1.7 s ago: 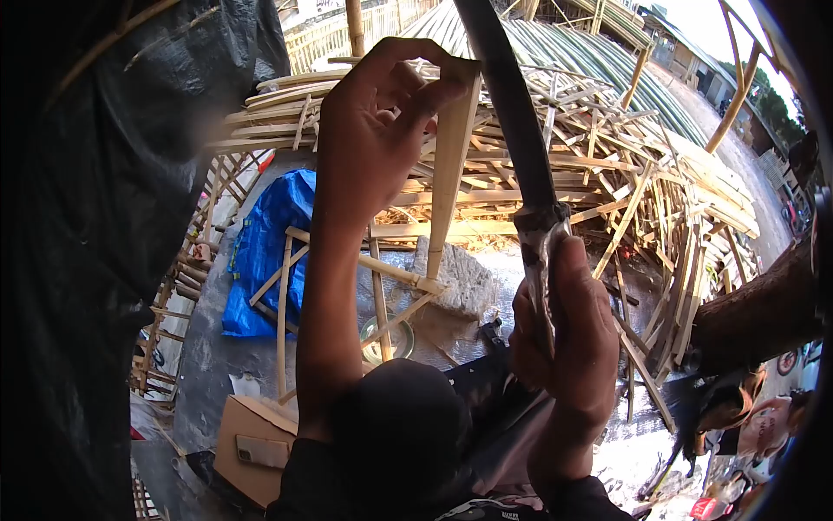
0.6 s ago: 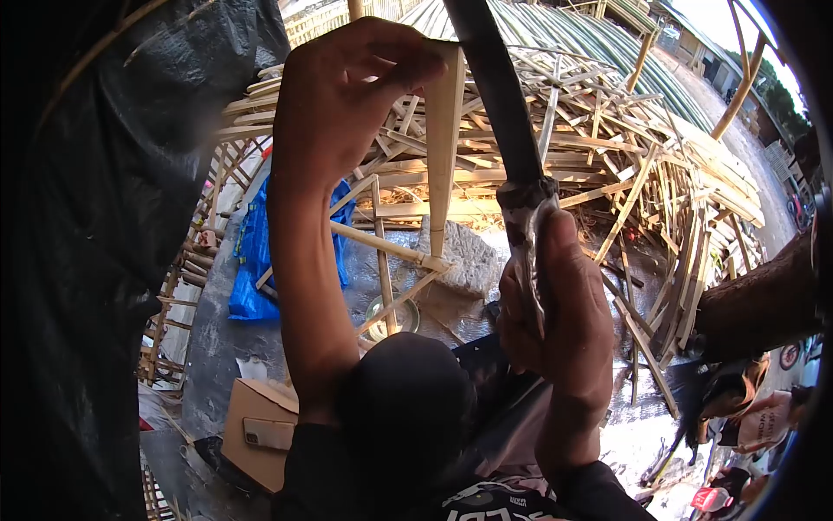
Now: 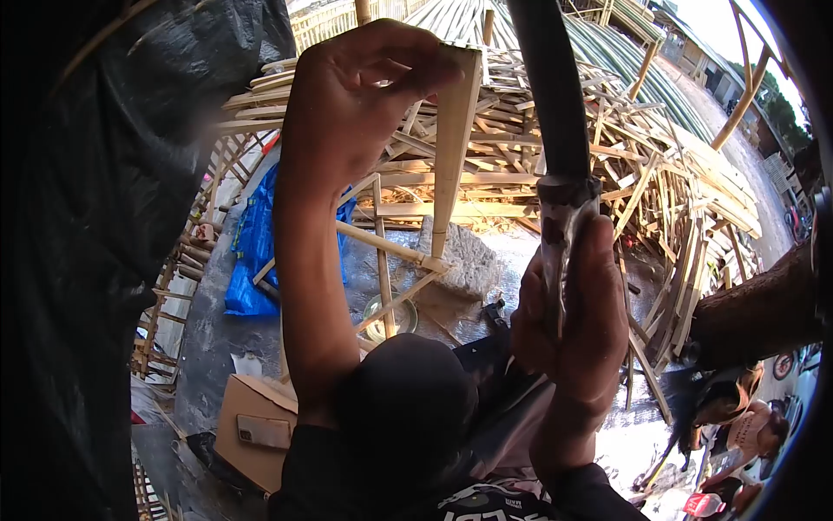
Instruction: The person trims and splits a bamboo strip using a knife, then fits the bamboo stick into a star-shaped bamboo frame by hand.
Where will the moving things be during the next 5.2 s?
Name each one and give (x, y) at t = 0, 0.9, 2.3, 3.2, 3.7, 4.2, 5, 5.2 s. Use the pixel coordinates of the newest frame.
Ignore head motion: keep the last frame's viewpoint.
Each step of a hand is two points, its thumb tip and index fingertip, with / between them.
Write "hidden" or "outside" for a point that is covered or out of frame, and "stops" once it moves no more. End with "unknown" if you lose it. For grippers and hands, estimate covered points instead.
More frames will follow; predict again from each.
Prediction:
long curved knife: (564, 137) (503, 171) (452, 192) (435, 218) (452, 203) (438, 200) (464, 196) (475, 196)
flat bamboo strip: (450, 154) (441, 160) (421, 152) (409, 175) (418, 167) (388, 160) (410, 176) (412, 169)
left hand: (451, 75)/(445, 56) (422, 80)/(416, 50) (382, 78)/(369, 46) (342, 85)/(330, 55) (360, 78)/(350, 51) (355, 73)/(351, 58) (403, 73)/(403, 59) (414, 53)/(413, 44)
right hand: (586, 226)/(529, 287) (569, 227)/(510, 297) (486, 258)/(454, 314) (464, 278)/(459, 339) (482, 254)/(473, 319) (474, 244)/(461, 308) (497, 238)/(480, 302) (491, 269)/(492, 270)

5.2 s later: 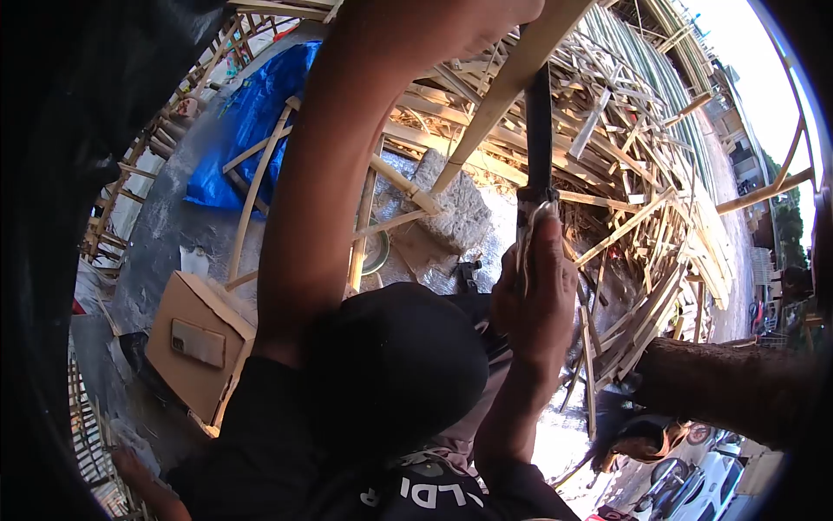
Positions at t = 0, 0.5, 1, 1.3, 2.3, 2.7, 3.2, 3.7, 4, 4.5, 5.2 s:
long curved knife: (539, 154) (492, 172) (490, 142) (464, 143) (451, 152) (447, 150) (450, 169) (447, 163) (481, 151) (499, 161) (474, 208)
flat bamboo strip: (505, 91) (480, 85) (465, 82) (447, 94) (411, 71) (416, 77) (403, 83) (413, 88) (415, 85) (429, 87) (415, 91)
right hand: (529, 243)/(524, 243) (514, 227)/(482, 273) (467, 236)/(474, 211) (486, 199)/(453, 261) (477, 214)/(451, 283) (469, 212)/(439, 273) (449, 230)/(432, 280) (459, 227)/(429, 278) (489, 215)/(442, 266) (505, 215)/(459, 268) (470, 247)/(445, 289)

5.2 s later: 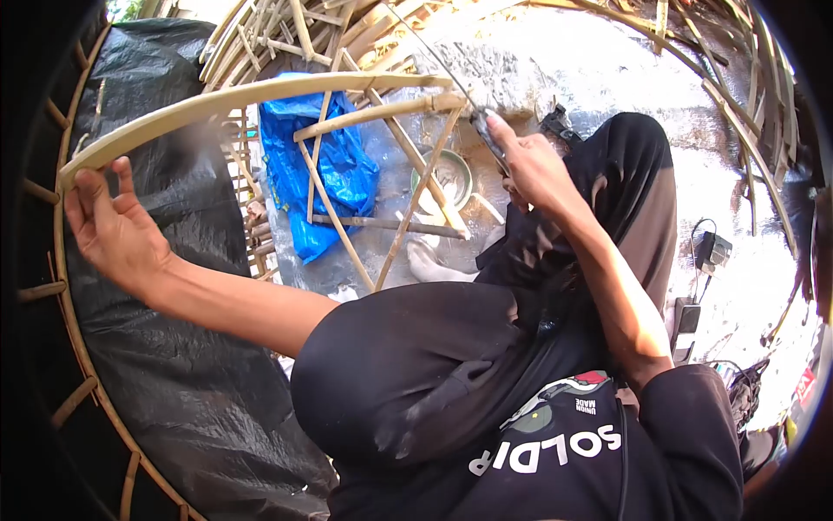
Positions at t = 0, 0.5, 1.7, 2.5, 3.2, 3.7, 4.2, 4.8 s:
long curved knife: (452, 78) (463, 89) (401, 98) (434, 91) (447, 74) (433, 88) (432, 81) (420, 99)
flat bamboo strip: (260, 91) (275, 94) (271, 110) (284, 134) (283, 130) (296, 136) (279, 141) (300, 132)
left hand: (85, 176)/(84, 163) (89, 176)/(91, 171) (93, 204)/(88, 211) (115, 227)/(105, 236) (121, 234)/(110, 239) (137, 242)/(123, 240) (127, 283)/(141, 207) (91, 253)/(138, 214)
right hand: (489, 118)/(507, 181) (488, 126)/(495, 178) (446, 130)/(478, 177) (467, 129)/(489, 168) (481, 113)/(499, 156) (478, 133)/(494, 155) (477, 131)/(499, 165) (471, 143)/(494, 171)

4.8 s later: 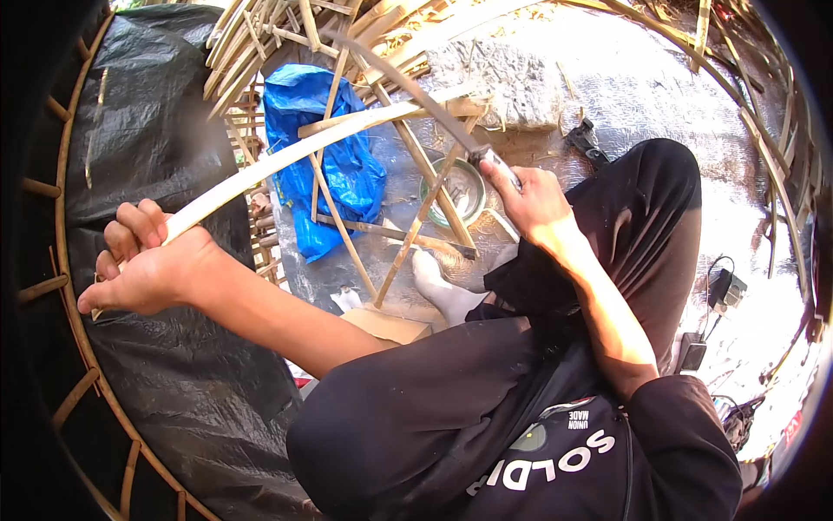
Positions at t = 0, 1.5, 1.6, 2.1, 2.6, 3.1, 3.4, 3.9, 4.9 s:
long curved knife: (432, 108) (530, 24) (516, 26) (576, 27) (528, 86) (513, 81) (527, 58) (525, 33) (535, 44)
flat bamboo strip: (289, 155) (292, 160) (299, 159) (299, 95) (334, 100) (263, 164) (203, 239) (152, 242) (147, 327)
left hand: (78, 309)/(118, 263) (128, 428)/(140, 391) (118, 415)/(133, 373) (61, 225)/(103, 187) (97, 218)/(139, 190) (106, 428)/(130, 397) (133, 367)/(126, 279) (75, 250)/(91, 212) (105, 365)/(75, 264)
right hand: (487, 165)/(511, 194) (561, 116)/(562, 167) (552, 124)/(550, 169) (612, 109)/(595, 171) (544, 166)/(546, 202) (543, 159)/(549, 203) (555, 163)/(558, 210) (560, 152)/(556, 194) (572, 144)/(567, 184)

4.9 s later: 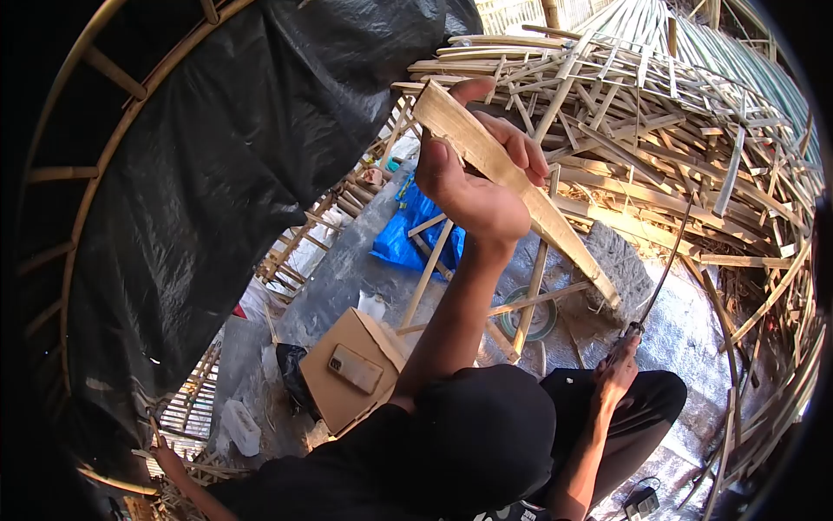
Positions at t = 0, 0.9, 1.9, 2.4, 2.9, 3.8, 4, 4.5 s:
long curved knife: (662, 276) (793, 241) (741, 202) (683, 235) (736, 224) (632, 226) (626, 242) (630, 258)
flat bamboo strip: (527, 198) (726, 151) (692, 229) (647, 239) (648, 275) (635, 283) (642, 288) (631, 309)
left hand: (420, 132)/(487, 81) (733, 104)/(745, 153) (689, 236)/(685, 264) (659, 249)/(651, 259) (644, 292)/(632, 283) (652, 298)/(642, 286) (656, 308)/(646, 292) (643, 331)/(639, 307)
right hand: (637, 338)/(614, 359) (761, 419)/(701, 418) (747, 298)/(744, 337) (680, 354)/(679, 370) (728, 279)/(714, 320) (635, 298)/(644, 318) (639, 289)/(652, 304) (667, 306)/(661, 301)

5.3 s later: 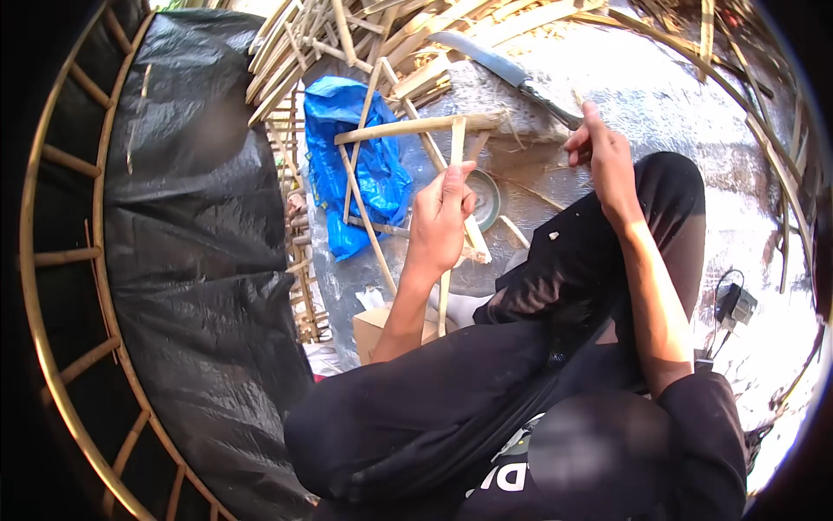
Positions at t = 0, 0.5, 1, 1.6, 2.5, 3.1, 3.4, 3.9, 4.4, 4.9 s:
flat bamboo strip: (450, 228) (504, 206) (518, 141) (386, 191) (404, 210) (403, 195) (394, 200) (416, 140) (463, 125) (487, 136)
star-shaped bamboo frame: (407, 178) (407, 178) (407, 178) (407, 178) (407, 178) (419, 180) (421, 175) (427, 135) (481, 123) (490, 122)
left hand: (458, 168)/(475, 170) (499, 151)/(499, 142) (385, 231)/(374, 240) (397, 227)/(419, 212) (413, 212)/(424, 210) (369, 213)/(356, 228) (355, 211)/(362, 226) (336, 158)/(344, 178) (392, 141)/(392, 158) (402, 140)/(404, 156)
right hand: (583, 109)/(567, 151) (483, 233)/(479, 222) (637, 140)/(624, 140) (331, 152)/(352, 149) (465, 259)/(485, 259) (473, 246)/(486, 244) (467, 247)/(480, 247) (530, 238)/(534, 235) (569, 233)/(576, 238) (600, 237)/(601, 243)

